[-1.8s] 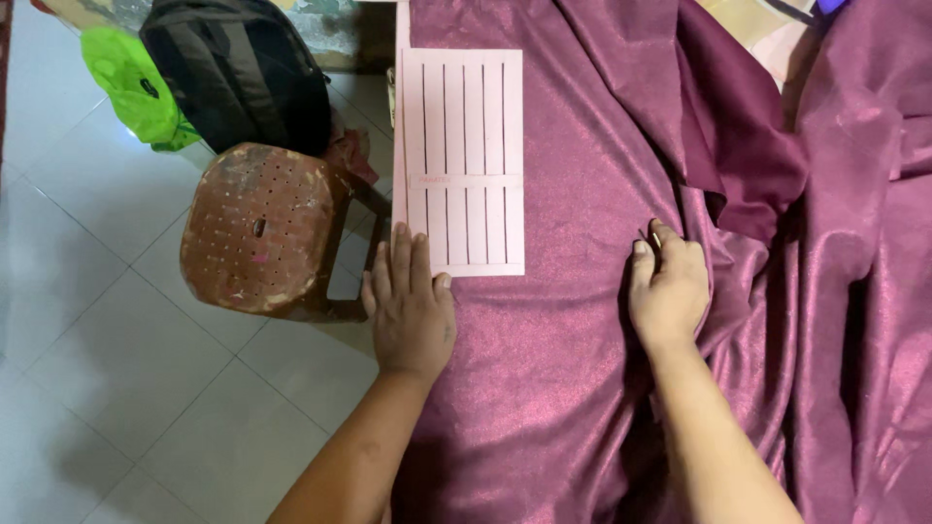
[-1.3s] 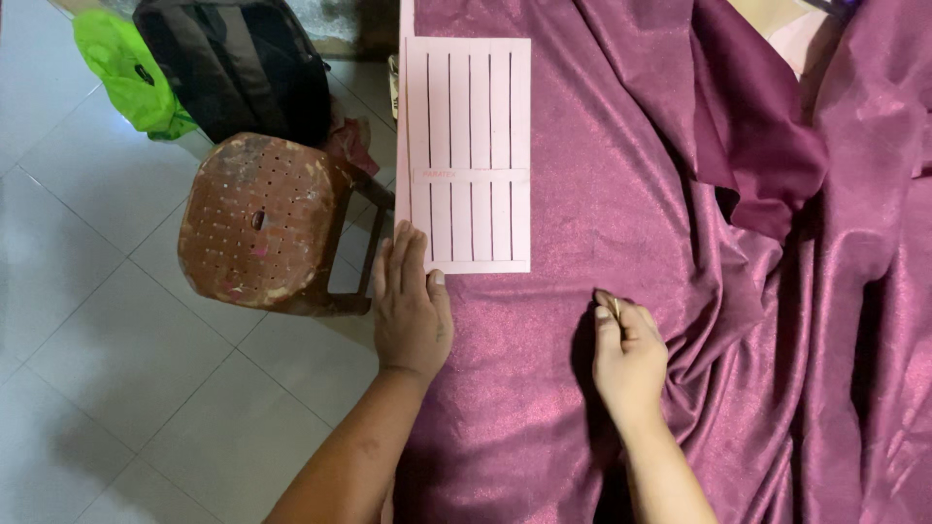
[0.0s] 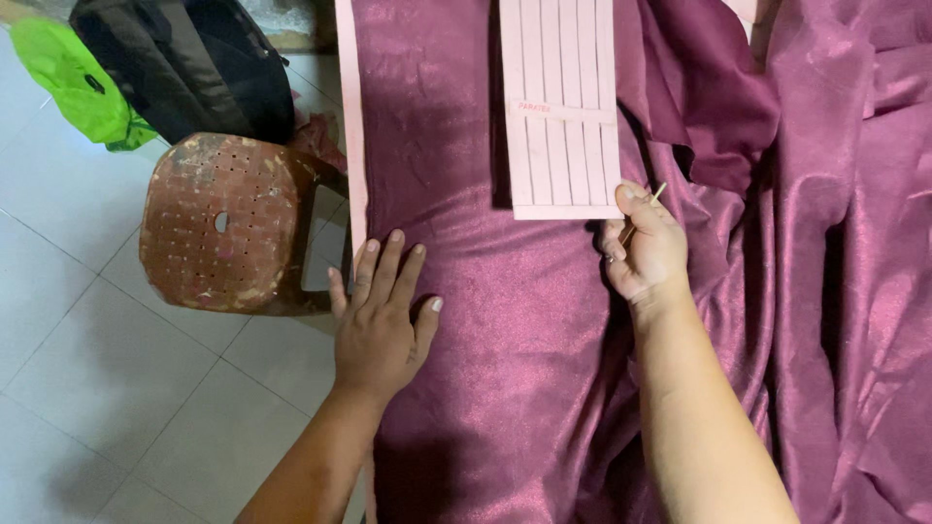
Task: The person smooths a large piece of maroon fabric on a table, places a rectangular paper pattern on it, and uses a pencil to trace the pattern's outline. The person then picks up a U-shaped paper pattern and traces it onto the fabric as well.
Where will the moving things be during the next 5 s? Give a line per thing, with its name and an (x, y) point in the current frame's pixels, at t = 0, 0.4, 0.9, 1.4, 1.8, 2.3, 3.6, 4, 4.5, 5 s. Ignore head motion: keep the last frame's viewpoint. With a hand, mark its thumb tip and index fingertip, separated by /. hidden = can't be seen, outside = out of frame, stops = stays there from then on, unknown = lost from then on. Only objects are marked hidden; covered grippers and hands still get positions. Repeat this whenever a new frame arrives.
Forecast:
large maroon fabric: (684, 262) (684, 262) (684, 262) (684, 262) (709, 270) (712, 293) (704, 284) (706, 304) (708, 267) (726, 268)
rectangular slotted paper pattern: (561, 99) (552, 100) (510, 113) stops
thin yellow pencil: (650, 202) (623, 186) (597, 283) (667, 408) (666, 453) (692, 457) (790, 440) (632, 456) (661, 432) (656, 419)
left hand: (433, 299)/(418, 251) (424, 289)/(418, 245) (437, 274)/(430, 229) (445, 432)/(415, 390) (442, 492)/(400, 459) (433, 475)/(422, 478) (403, 491)/(384, 477) (450, 505)/(429, 465) (473, 516)/(469, 461) outside
right hand: (624, 187)/(617, 191) (601, 186)/(594, 187) (580, 292)/(586, 269) (637, 417)/(665, 383) (632, 454)/(671, 429) (673, 460)/(694, 438) (767, 436)/(800, 431) (623, 456)/(625, 421) (646, 438)/(655, 395) (639, 433)/(650, 396)

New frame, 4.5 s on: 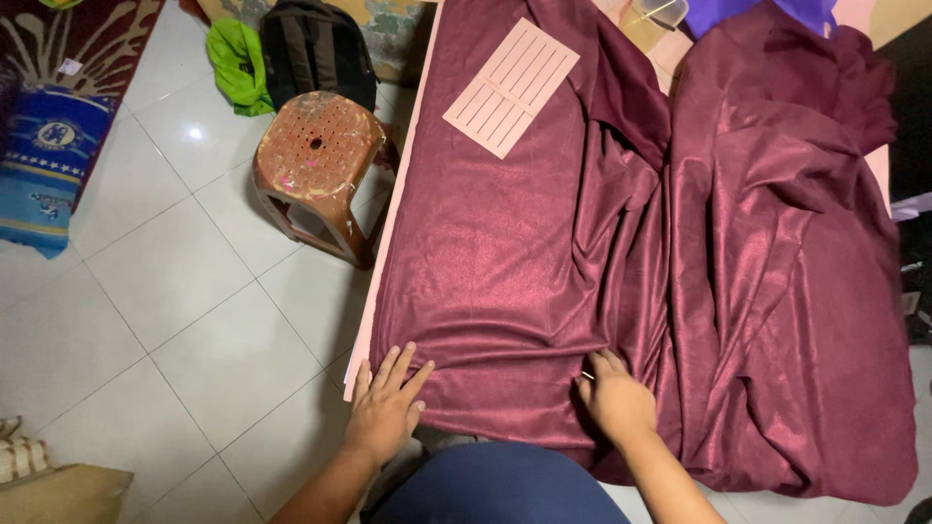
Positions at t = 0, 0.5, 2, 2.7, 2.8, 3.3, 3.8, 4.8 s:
large maroon fabric: (641, 247) (649, 241) (642, 234) (641, 238) (639, 238) (637, 251) (630, 248) (621, 211)
thin yellow pencil: (588, 376) (586, 362) (559, 412) (540, 394) (543, 392) (538, 396) (556, 299) (678, 108)
left hand: (421, 405)/(430, 360) (386, 401)/(337, 387) (406, 433)/(420, 411) (398, 427)/(414, 408) (399, 424)/(414, 406) (374, 410)/(360, 400) (508, 302)/(502, 266) (518, 268)/(507, 218)
right hand: (575, 378)/(589, 347) (570, 371)/(585, 345) (543, 412)/(551, 388) (523, 399)/(533, 369) (525, 400)/(536, 372) (520, 401)/(524, 380) (551, 301)/(554, 270) (660, 101)/(669, 110)

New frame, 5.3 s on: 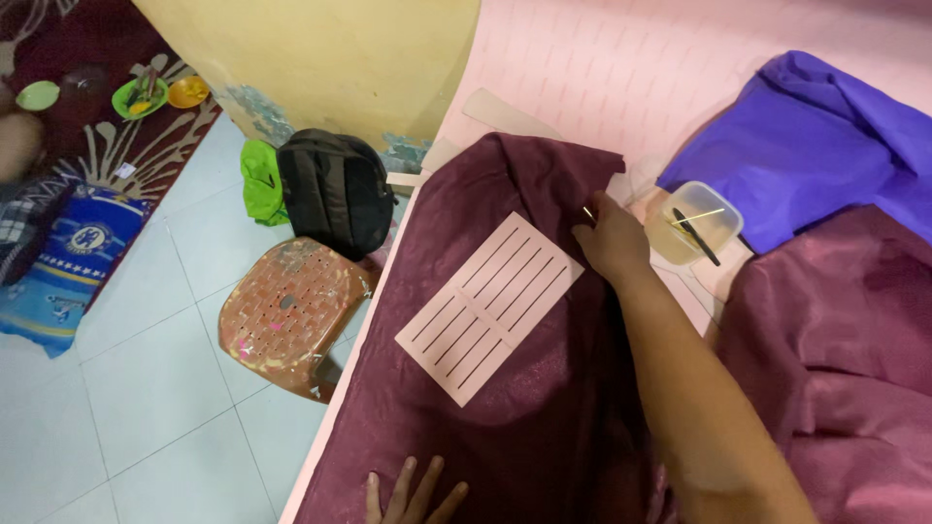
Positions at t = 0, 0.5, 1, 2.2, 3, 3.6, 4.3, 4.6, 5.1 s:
large maroon fabric: (604, 422) (597, 422) (611, 424) (630, 445) stops
thin yellow pencil: (588, 214) (516, 308) (632, 289) outside (725, 243) hidden hidden hidden (629, 247)
purple cloth: (808, 153) (808, 153) (808, 153) (916, 138) (849, 145) stops
clear plastic tub with pens: (695, 224) (695, 224) (695, 224) (695, 224) (690, 223) (595, 186) stops
pile of pink paper patterns: hidden hidden hidden (746, 199) (746, 199) (710, 199) (709, 218) (705, 215) (712, 208)
left hand: (482, 501)/(478, 452) (485, 503)/(476, 460) (483, 501)/(475, 451) (484, 508)/(466, 452) (476, 503)/(462, 454) (467, 495)/(466, 453) outside/(469, 467) outside/(468, 468) outside/(481, 461)
right hand: (560, 210)/(578, 185) (514, 302)/(519, 269) (623, 288)/(636, 288) (921, 173)/outside (664, 258)/(726, 195) (664, 241)/(710, 230) (772, 263)/(794, 250) (648, 256)/(659, 241) (619, 218)/(637, 211)

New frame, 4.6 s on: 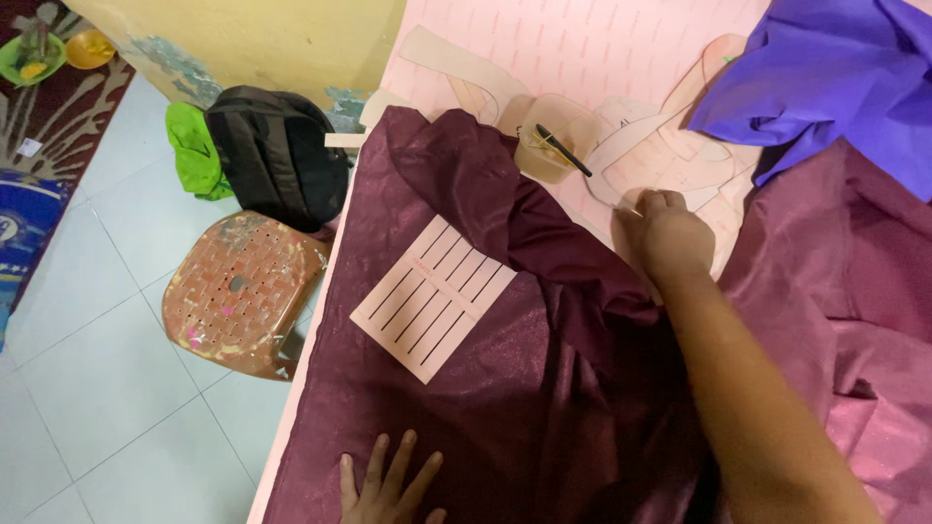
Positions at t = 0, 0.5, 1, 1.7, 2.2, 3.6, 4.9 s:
large maroon fabric: (604, 408) (604, 408) (604, 408) (604, 408) (604, 408) (595, 504) (614, 454)
U-shaped paper pattern marked 39: hidden hidden hidden (659, 160) (708, 163) outside outside
thin yellow pencil: hidden (595, 199) (618, 199) (641, 212) (693, 204) outside outside
pile of pink paper patterns: (670, 160) (673, 152) (673, 149) (697, 144) (708, 275) stops
left hand: (461, 496)/(448, 434) (472, 494)/(459, 426) (475, 493)/(463, 426) (479, 489)/(463, 423) (473, 491)/(461, 428) outside outside
right hand: (614, 208)/(624, 191) (583, 170)/(602, 161) (597, 189)/(618, 169) (615, 215)/(635, 191) (679, 197)/(702, 191) outside outside

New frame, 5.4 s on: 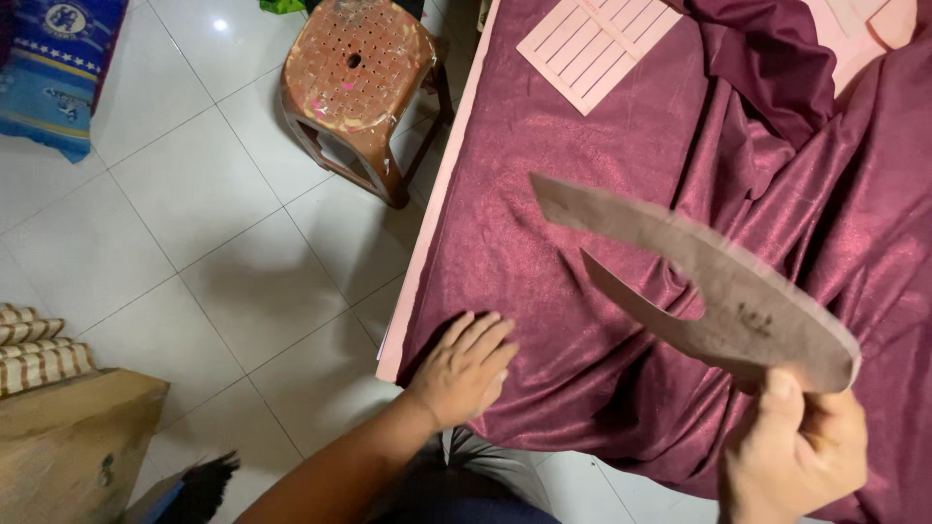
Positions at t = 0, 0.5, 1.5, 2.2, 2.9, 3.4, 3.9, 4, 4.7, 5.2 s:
U-shaped paper pattern marked 39: (735, 303) (757, 256) (575, 188) (572, 193) (571, 198) (576, 204) (582, 208) stops
thin yellow pencil: (626, 380) (723, 343) (656, 238) (654, 241) (647, 253) (650, 257) (657, 265) stops
left hand: (502, 377)/(511, 346) (489, 345)/(476, 289) (476, 337)/(470, 294) (473, 340)/(478, 298) (484, 321)/(500, 286) (487, 324)/(504, 289) (472, 323)/(476, 298) (468, 320)/(474, 296) (468, 322)/(476, 297) (458, 317)/(476, 294)
right hand: (774, 375)/(775, 363) (676, 321)/(689, 319) (613, 238)/(628, 227) (611, 245)/(626, 230) (610, 254)/(625, 242) (613, 260)/(631, 248) (617, 260)/(638, 248) stops

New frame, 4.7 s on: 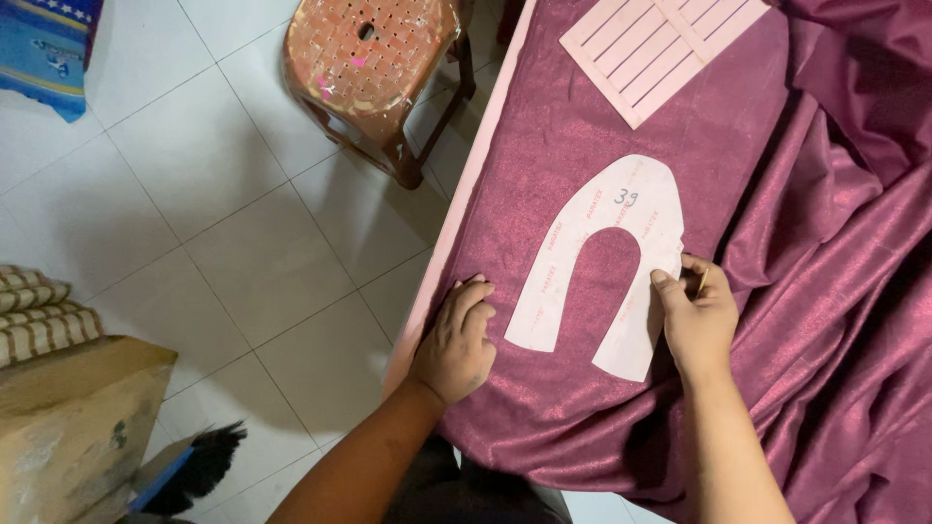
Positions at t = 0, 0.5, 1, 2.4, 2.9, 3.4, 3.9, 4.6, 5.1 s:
U-shaped paper pattern marked 39: (619, 214) (615, 214) (612, 215) (591, 217) (587, 215) (588, 214) (585, 216) (595, 222) (595, 222)
thin yellow pencil: (699, 284) (695, 282) (687, 287) (653, 336) (646, 336) (649, 336) (640, 335) (647, 344) (652, 344)
left hand: (479, 336)/(490, 311) (470, 330)/(490, 308) (500, 340)/(521, 309) (483, 340)/(500, 308) (480, 339)/(496, 307) (481, 339)/(497, 308) (483, 334)/(492, 312) (599, 291)/(610, 242) (601, 292)/(608, 240)
right hand: (658, 274)/(674, 262) (652, 276)/(670, 261) (646, 279)/(665, 263) (622, 327)/(642, 307) (615, 330)/(631, 301) (616, 329)/(632, 301) (609, 333)/(630, 303) (614, 344)/(634, 312) (618, 348)/(634, 311)

